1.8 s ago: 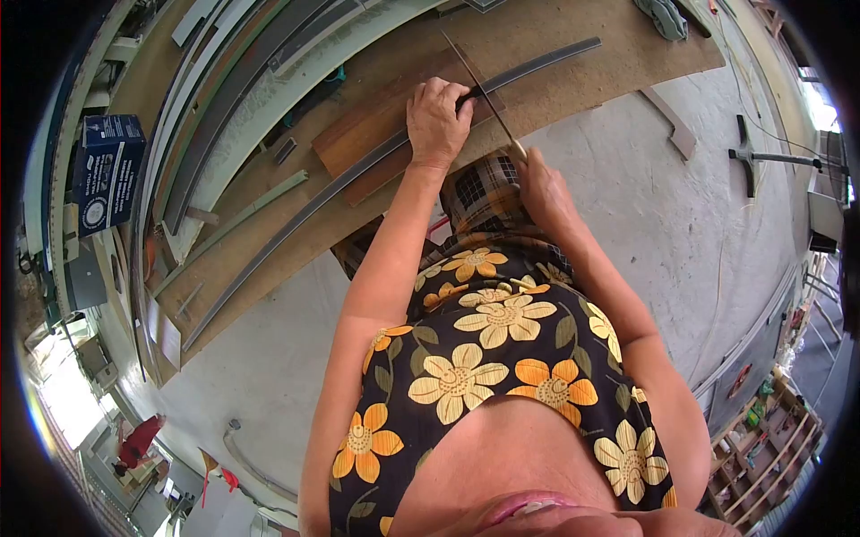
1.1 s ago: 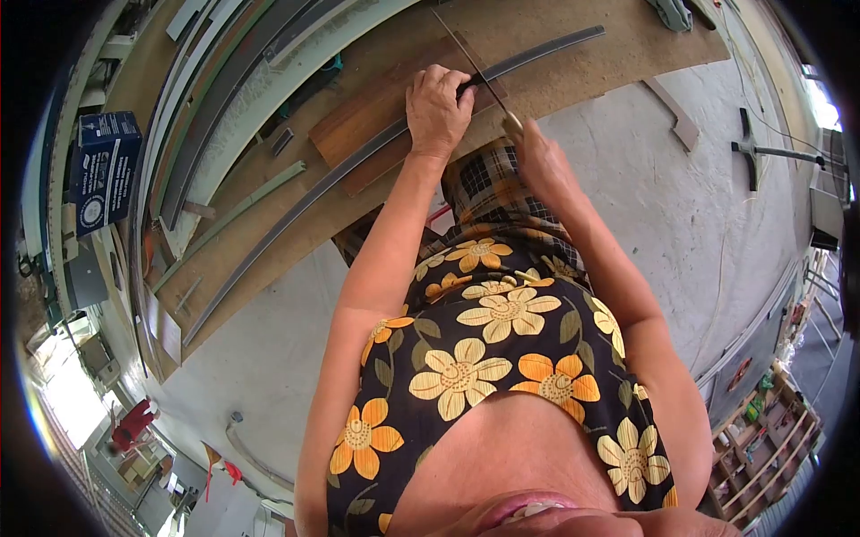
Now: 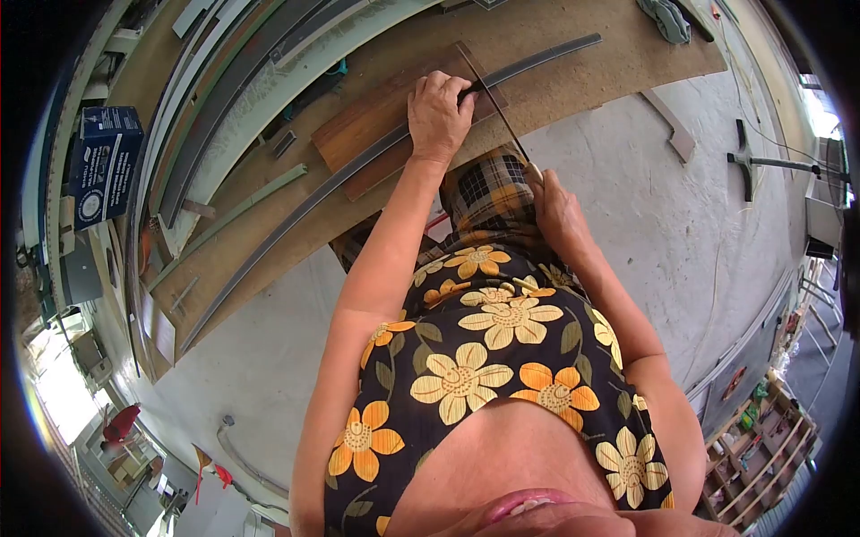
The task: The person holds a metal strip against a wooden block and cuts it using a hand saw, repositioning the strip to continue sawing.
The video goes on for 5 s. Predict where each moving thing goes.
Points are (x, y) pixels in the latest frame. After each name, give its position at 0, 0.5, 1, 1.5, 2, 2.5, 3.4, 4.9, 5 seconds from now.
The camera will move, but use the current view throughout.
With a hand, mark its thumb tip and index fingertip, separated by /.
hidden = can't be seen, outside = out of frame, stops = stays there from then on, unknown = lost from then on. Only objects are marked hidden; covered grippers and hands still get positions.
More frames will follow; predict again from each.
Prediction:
hand saw with a pale wooden handle: (507, 124) (502, 118) (505, 97) (495, 101) (484, 87) (484, 86) (520, 137) (493, 94) (489, 94)
right hand: (532, 182)/(541, 182) (528, 178)/(535, 179) (537, 163)/(544, 165) (524, 157)/(532, 161) (514, 147)/(525, 151) (515, 150)/(524, 152) (552, 201)/(559, 203) (523, 152)/(530, 156) (521, 151)/(529, 155)

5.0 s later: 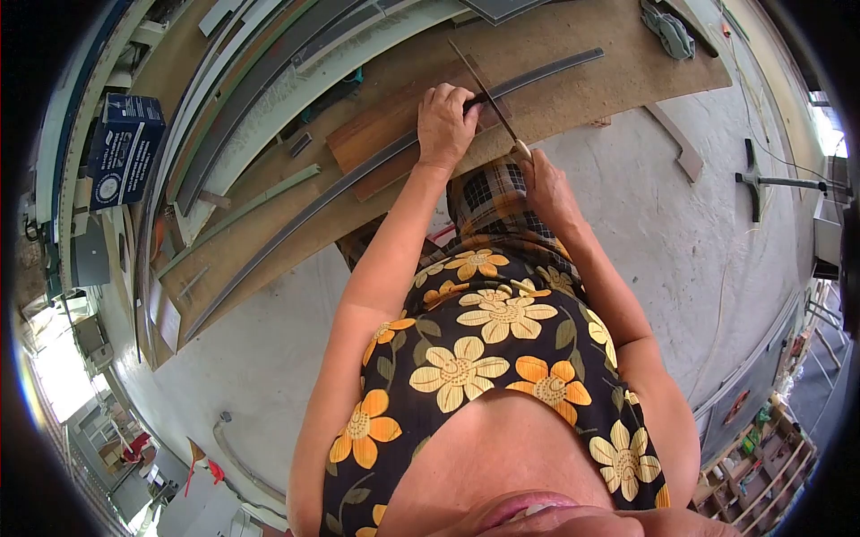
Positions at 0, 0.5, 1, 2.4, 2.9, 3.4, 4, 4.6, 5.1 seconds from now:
hand saw with a pale wooden handle: (494, 106) (495, 101) (493, 104) (540, 90) (548, 84) (539, 91) (514, 96) (502, 104) (505, 102)
long narrow dark grey metal strip: (372, 162) (369, 164) (369, 165) (400, 151) (402, 151) (397, 152) (406, 141) (424, 132) (420, 132)
left hand: (479, 108)/(470, 98) (478, 107)/(470, 96) (475, 112)/(470, 91) (315, 221)/(305, 212) (321, 220)/(310, 210) (319, 221)/(311, 211) (342, 191)/(333, 178) (369, 178)/(363, 162) (366, 180)/(360, 164)
right hand: (523, 161)/(531, 166) (521, 156)/(529, 159) (521, 157)/(529, 162) (570, 139)/(575, 142) (574, 137)/(582, 143) (575, 143)/(581, 143) (553, 156)/(560, 160) (535, 163)/(540, 164) (535, 164)/(541, 164)

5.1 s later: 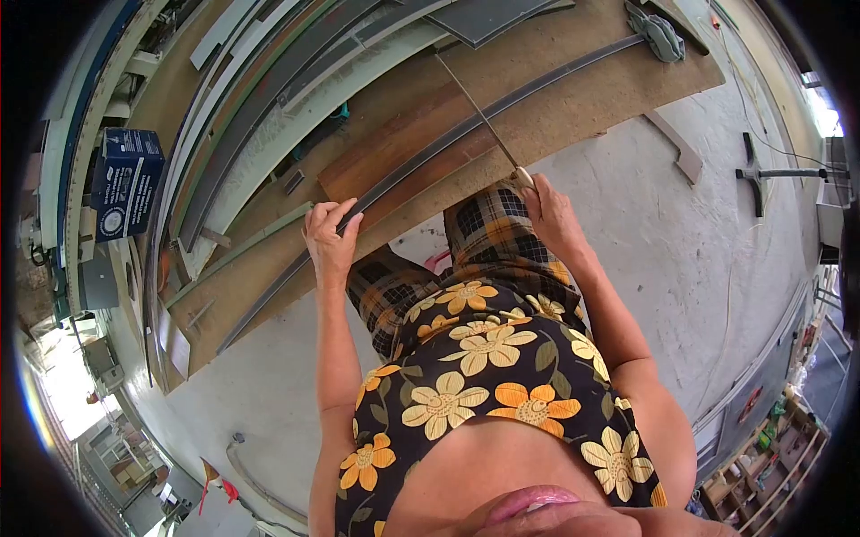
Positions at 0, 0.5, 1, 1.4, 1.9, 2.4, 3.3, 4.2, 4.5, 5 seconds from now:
hand saw with a pale wooden handle: (490, 129) (483, 132) (480, 124) (473, 132) stops
long narrow dark grey metal strip: (408, 165) (403, 168) (396, 173) (393, 179) (389, 183) (392, 176) (385, 180) stops
left hand: (358, 216)/(352, 201) (348, 223)/(339, 206) (440, 153)/(435, 131) (420, 166)/(420, 149) (438, 153)/(432, 134) (451, 140)/(449, 126) (454, 139)/(447, 125) unknown
right hand: (525, 190)/(531, 189) (515, 190)/(524, 189) (509, 185)/(518, 185) (504, 190)/(512, 190) (500, 193)/(509, 192) unknown

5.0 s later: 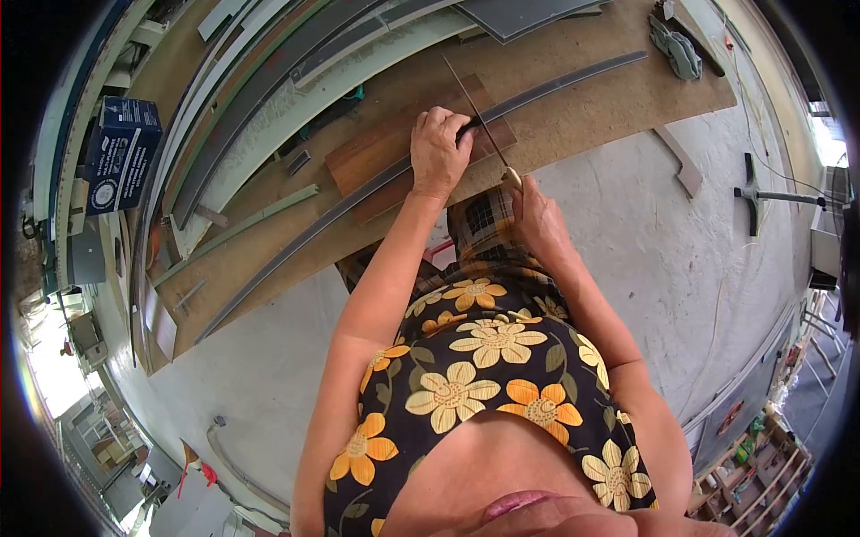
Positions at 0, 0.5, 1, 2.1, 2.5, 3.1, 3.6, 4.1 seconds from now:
right hand: (513, 191)/(523, 193) (508, 176)/(519, 180) (513, 187)/(524, 191) (507, 170)/(515, 172) (515, 190)/(524, 194) stops

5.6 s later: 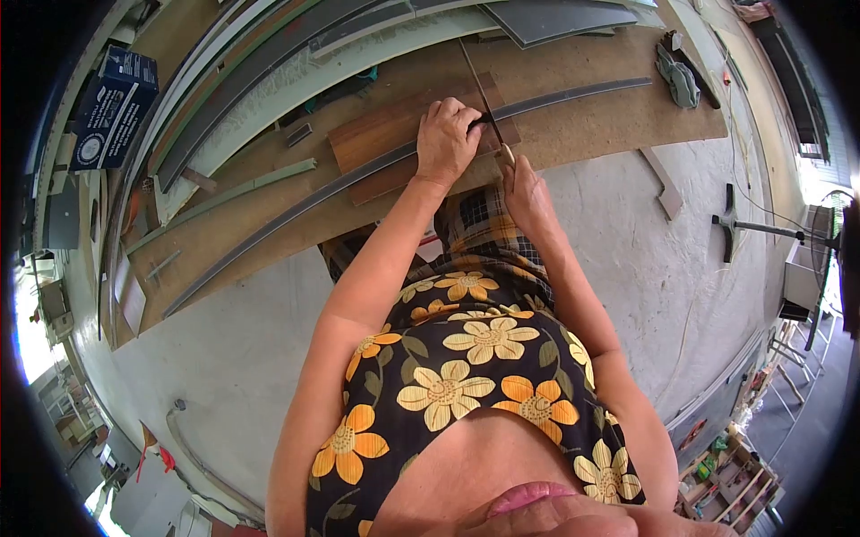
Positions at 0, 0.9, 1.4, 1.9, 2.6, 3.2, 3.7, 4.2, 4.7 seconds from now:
hand saw with a pale wooden handle: (490, 115) (493, 121) (500, 137) (497, 123) (494, 115) (503, 143) (496, 124) stops
right hand: (507, 169)/(515, 175) (509, 176)/(518, 181) (512, 186)/(519, 189) (511, 182)/(520, 186) (508, 176)/(517, 178) (513, 194)/(521, 198) (511, 188)/(519, 190) stops

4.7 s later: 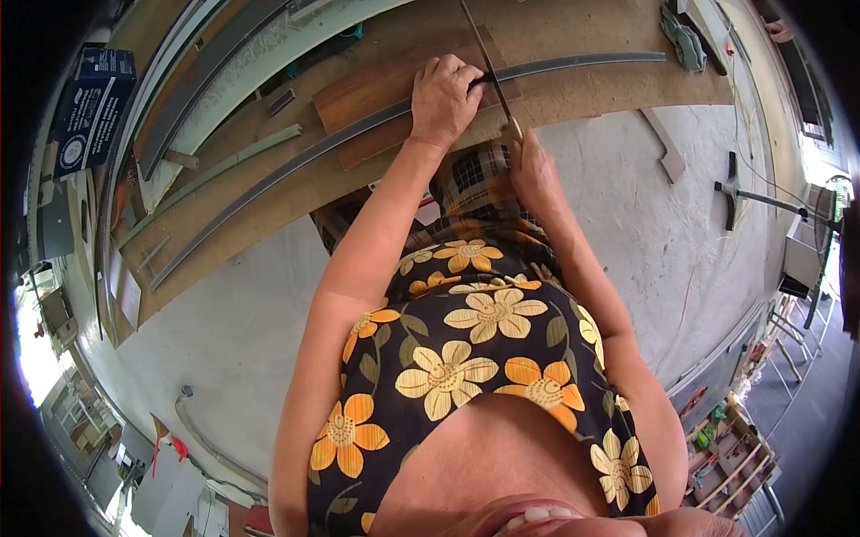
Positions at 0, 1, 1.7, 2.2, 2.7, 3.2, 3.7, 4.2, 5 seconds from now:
hand saw with a pale wooden handle: (494, 79) (498, 96) (490, 74) (489, 76) (492, 82) (494, 88) (496, 95) (498, 100) (488, 71)
right hand: (511, 141)/(520, 146) (513, 153)/(522, 156) (507, 137)/(515, 140) (507, 141)/(515, 142) (508, 146)/(517, 147) (508, 150)/(518, 151) (511, 154)/(518, 155) (509, 159)/(519, 161) (505, 136)/(513, 138)

